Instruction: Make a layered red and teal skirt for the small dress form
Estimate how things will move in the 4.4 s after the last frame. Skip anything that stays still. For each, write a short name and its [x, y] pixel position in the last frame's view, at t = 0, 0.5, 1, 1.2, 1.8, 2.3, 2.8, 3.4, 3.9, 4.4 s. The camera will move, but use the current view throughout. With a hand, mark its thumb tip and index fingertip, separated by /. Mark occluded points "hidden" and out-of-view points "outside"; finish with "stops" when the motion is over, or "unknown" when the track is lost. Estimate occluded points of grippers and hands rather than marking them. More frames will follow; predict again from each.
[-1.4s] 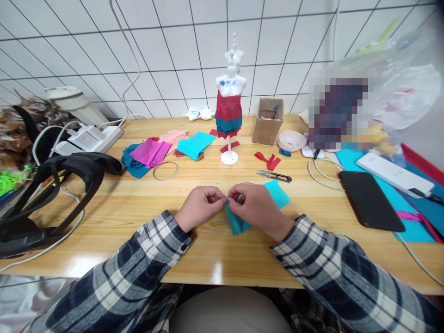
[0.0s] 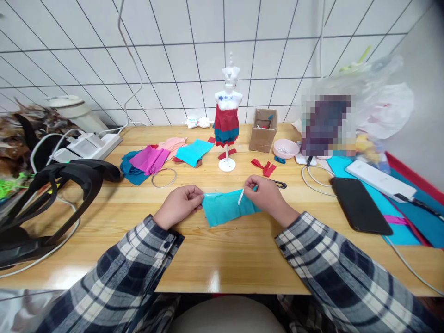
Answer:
white tape backing strip: [241, 196] [263, 124] [262, 120] [262, 127] hidden hidden hidden hidden hidden hidden
left hand: [206, 197]/[204, 200] [201, 196]/[203, 197] [200, 195]/[203, 196] [201, 195]/[203, 196] [201, 196]/[204, 197] [199, 199]/[202, 200] [200, 199]/[201, 201] [200, 201]/[199, 206] [208, 208]/[212, 192] [214, 216]/[215, 200]
right hand: [248, 190]/[247, 191] [271, 120]/[272, 122] [273, 122]/[267, 122] [271, 127]/[268, 127] [229, 198]/[224, 193] [234, 196]/[225, 193] [233, 195]/[218, 194] stops

